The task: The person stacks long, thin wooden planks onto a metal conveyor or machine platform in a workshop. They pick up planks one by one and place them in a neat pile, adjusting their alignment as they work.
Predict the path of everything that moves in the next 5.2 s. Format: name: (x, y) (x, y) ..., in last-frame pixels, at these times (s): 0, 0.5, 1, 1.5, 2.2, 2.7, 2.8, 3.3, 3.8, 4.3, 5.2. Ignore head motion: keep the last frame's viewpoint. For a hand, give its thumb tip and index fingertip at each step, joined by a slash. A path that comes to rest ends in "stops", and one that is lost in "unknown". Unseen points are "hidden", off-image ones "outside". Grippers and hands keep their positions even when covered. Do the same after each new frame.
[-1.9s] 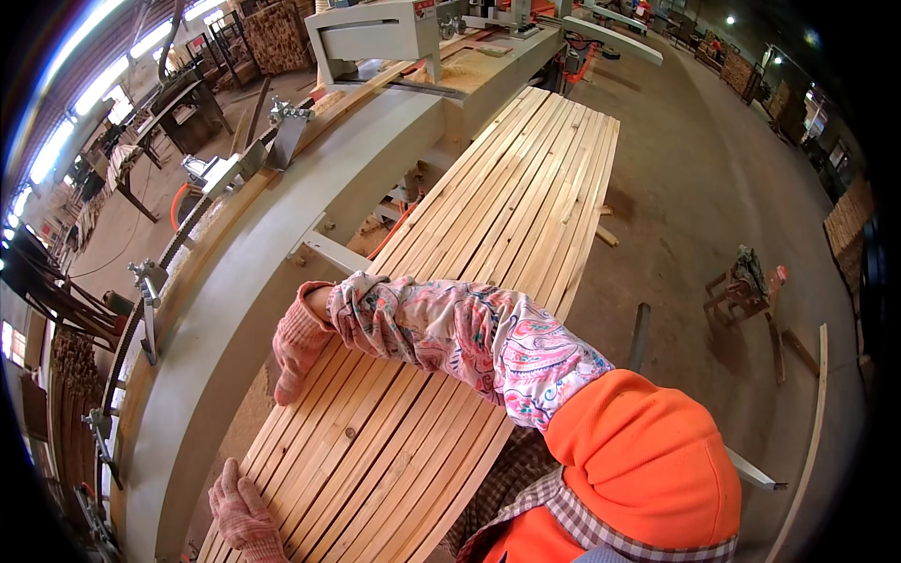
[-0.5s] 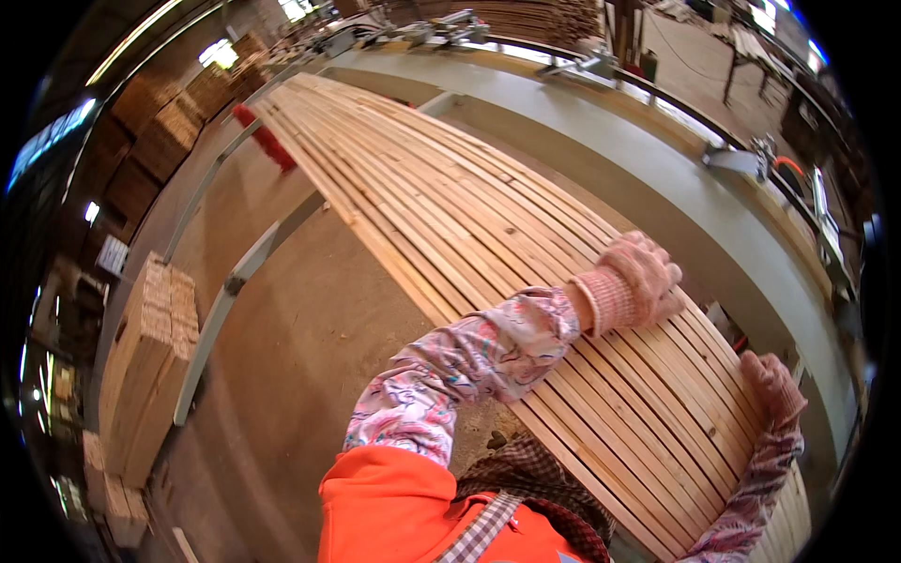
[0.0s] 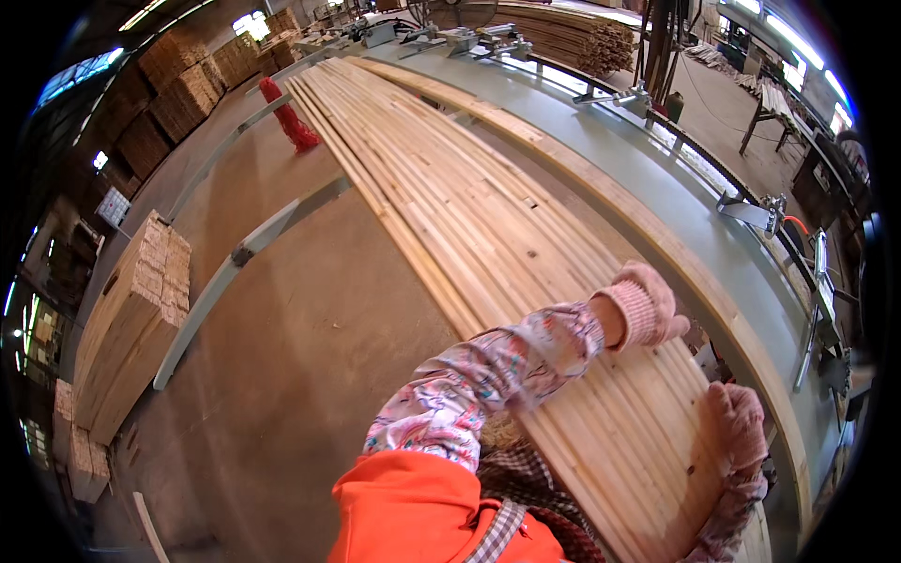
row of long wooden planks: (542, 310) (547, 311) (664, 493) stops
long thin wooden plank: (619, 203) (619, 203) (619, 203) (619, 203) (653, 276) (701, 365) (673, 347) (680, 362) hidden hidden hidden
long thin wooden plank: hidden hidden hidden hidden (820, 332) (820, 332) (820, 332) (820, 332) (820, 332) (820, 332) (731, 342)
left hand: (675, 324)/(648, 317) (672, 340)/(667, 297) (487, 381)/(464, 337) (455, 362)/(450, 323) (671, 275)/(635, 262) (615, 293)/(618, 286) (588, 268)/(602, 265) (596, 260)/(586, 251) (604, 275)/(605, 264) (609, 279)/(612, 269) (623, 287)/(638, 258)
right hand: (716, 384)/(716, 412) (722, 374)/(717, 370) (680, 352)/(676, 368) (714, 328)/(726, 294) (723, 358)/(721, 380) (700, 383)/(687, 388) (693, 362)/(683, 374) (691, 355)/(686, 367) (699, 373)/(695, 382) (700, 376)/(695, 384) (689, 335)/(693, 319)

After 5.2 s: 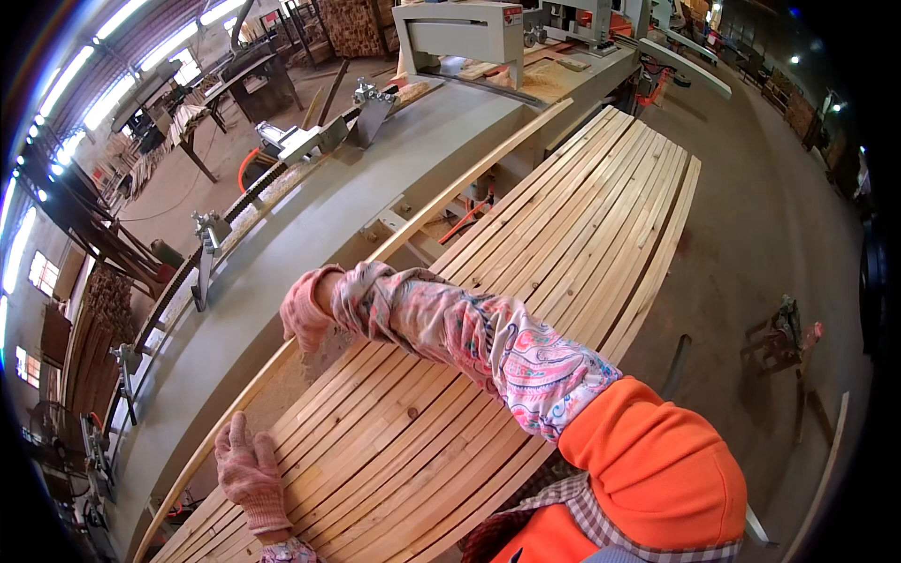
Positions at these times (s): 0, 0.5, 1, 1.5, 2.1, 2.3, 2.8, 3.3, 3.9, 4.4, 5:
long thin wooden plank: (283, 358) (303, 397) (307, 385) (312, 374) (315, 366) (314, 363) (321, 356) (324, 364) hidden hidden hidden
long thin wooden plank: hidden (260, 221) (260, 221) (260, 221) (260, 221) (260, 221) (260, 221) (260, 221) (271, 349) (288, 393) (298, 375)
left hand: (261, 441)/(237, 421) (258, 441)/(251, 439) (249, 438)/(242, 433) (247, 437)/(239, 435) (243, 438)/(233, 430) (244, 440)/(234, 431) (247, 440)/(237, 430) (251, 433)/(248, 427) (256, 435)/(254, 436) (256, 436)/(239, 422) (247, 435)/(237, 426)
right hand: (314, 351)/(304, 337) (311, 399)/(334, 373) (304, 374)/(334, 356) (326, 356)/(349, 337) (323, 351)/(345, 333) (327, 347)/(351, 328) (336, 346)/(353, 324) (344, 341)/(360, 316) (307, 330)/(290, 323) (309, 393)/(330, 367) (311, 365)/(335, 342)

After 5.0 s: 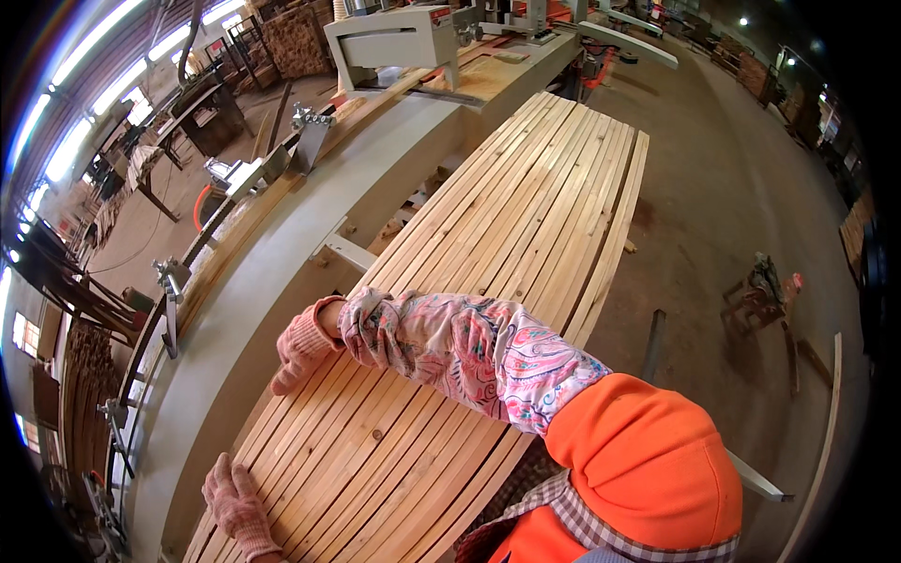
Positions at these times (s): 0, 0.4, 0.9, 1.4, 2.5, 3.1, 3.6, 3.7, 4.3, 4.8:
long thin wooden plank: (210, 265) (210, 265) (210, 265) (210, 265) (210, 265) (215, 412) (218, 469) (220, 472) (269, 408) (282, 383)
left hand: (235, 470)/(224, 462) (234, 470)/(224, 464) (234, 469)/(225, 462) (233, 469)/(227, 465) (254, 438)/(250, 441) (256, 440)/(253, 440) (253, 434)/(224, 425) (257, 437)/(234, 429) (240, 474)/(232, 456) (240, 470)/(226, 448)
right hand: (280, 394)/(302, 368) (288, 384)/(307, 358) (291, 381)/(312, 352) (291, 383)/(310, 356) (320, 319)/(334, 310) (317, 315)/(272, 298) (305, 369)/(322, 353) (300, 378)/(327, 356) (275, 391)/(305, 365) (293, 370)/(312, 343)

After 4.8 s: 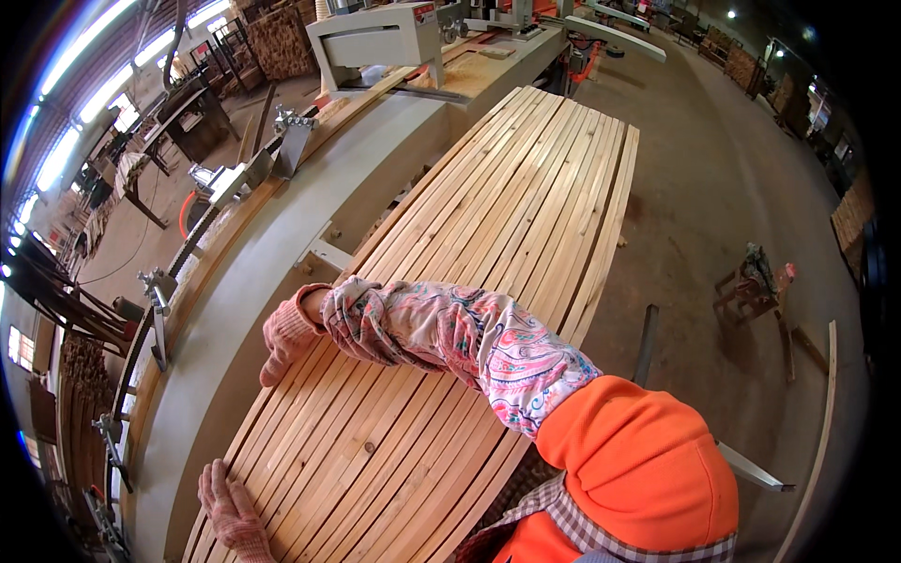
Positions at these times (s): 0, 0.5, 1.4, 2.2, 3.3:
long thin wooden plank: (194, 267) (194, 267) (194, 267) (194, 267) (245, 423)
right hand: (271, 384)/(289, 356) (280, 371)/(300, 345) (282, 369)/(303, 342) (261, 367)/(286, 343) (256, 409)/(277, 381)

